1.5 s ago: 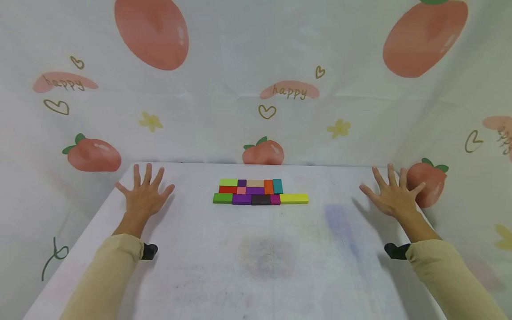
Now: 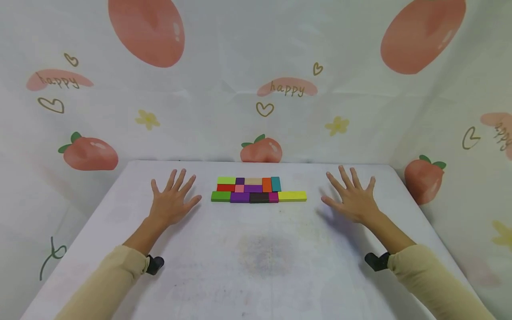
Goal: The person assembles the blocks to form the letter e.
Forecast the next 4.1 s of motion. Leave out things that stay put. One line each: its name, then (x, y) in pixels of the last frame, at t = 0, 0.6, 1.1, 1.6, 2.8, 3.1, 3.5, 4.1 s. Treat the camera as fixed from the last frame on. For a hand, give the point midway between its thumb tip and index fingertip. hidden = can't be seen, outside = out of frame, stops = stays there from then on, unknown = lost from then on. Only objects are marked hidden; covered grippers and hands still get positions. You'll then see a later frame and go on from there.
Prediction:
green block: (221, 196) (221, 196) (221, 196) (222, 198) (226, 212) (238, 218) (253, 221) (273, 224)
long yellow block: (293, 196) (293, 196) (293, 196) (292, 197) (303, 215) (303, 217) (303, 222) (303, 224)
left hand: (193, 188) (212, 202) (218, 209) (217, 210) (223, 229) (234, 234) (249, 239) (270, 242)
right hand: (325, 186) (307, 198) (298, 207) (298, 211) (310, 233) (311, 236) (312, 240) (313, 241)

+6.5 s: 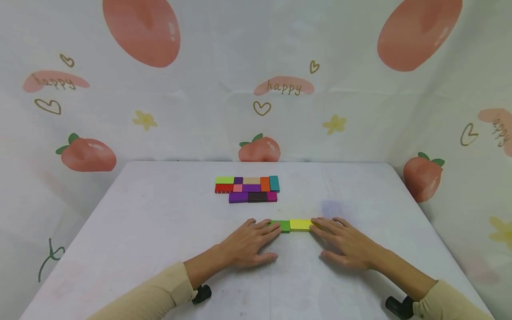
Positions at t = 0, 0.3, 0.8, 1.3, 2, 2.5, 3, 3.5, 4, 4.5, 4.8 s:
small magenta block: (272, 196) (272, 196) (272, 196) (272, 196) (273, 197) (272, 201) (271, 208) (262, 218) (261, 225) stops
left hand: (278, 245) (278, 244) (277, 244) (279, 232) (272, 208) (270, 213) (267, 220) (257, 230) (256, 239) (258, 240) unknown

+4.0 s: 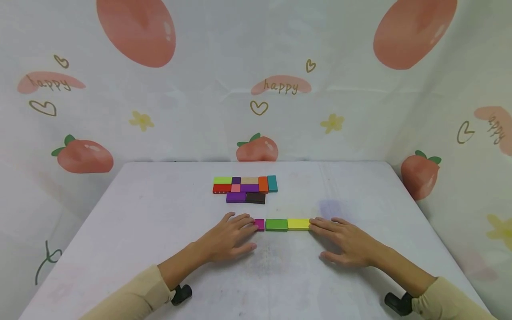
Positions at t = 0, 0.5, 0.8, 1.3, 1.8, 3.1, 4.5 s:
dark brown block: (256, 198) (256, 198) (256, 198) (256, 198) (256, 198) (258, 197) (296, 201)

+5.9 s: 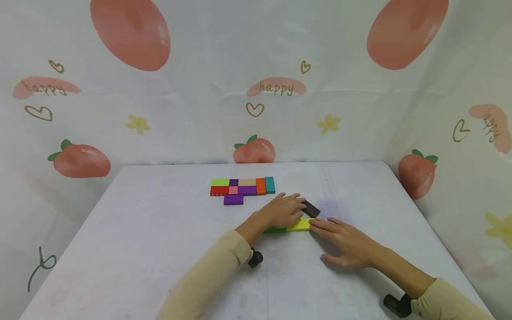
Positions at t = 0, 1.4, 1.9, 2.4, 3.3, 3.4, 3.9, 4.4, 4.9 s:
teal block: (270, 185) (270, 185) (270, 185) (270, 185) (270, 185) (270, 185) (272, 185) (279, 189) (285, 190)

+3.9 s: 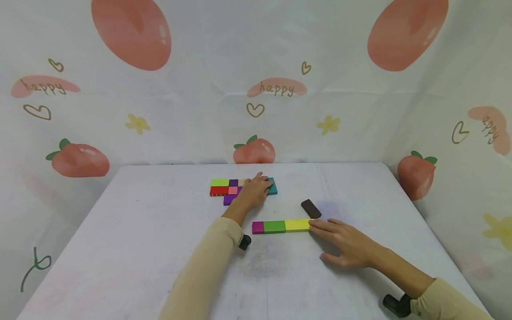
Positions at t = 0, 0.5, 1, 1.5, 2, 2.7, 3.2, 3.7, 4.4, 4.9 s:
teal block: (272, 186) (279, 189) (285, 190) (289, 192) (292, 194) stops
left hand: (270, 187) (276, 190) (282, 193) (285, 197) (289, 200) stops

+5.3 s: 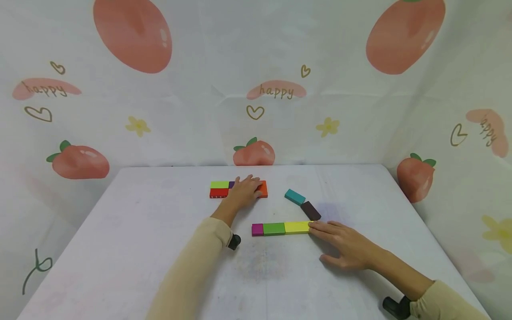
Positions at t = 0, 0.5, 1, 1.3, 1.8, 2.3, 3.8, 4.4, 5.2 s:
orange block: (262, 188) (268, 191) (271, 193) (272, 192) stops
left hand: (260, 189) (263, 190) (265, 195) (265, 195) (267, 194) (269, 194) (248, 185) (245, 195) (252, 199)

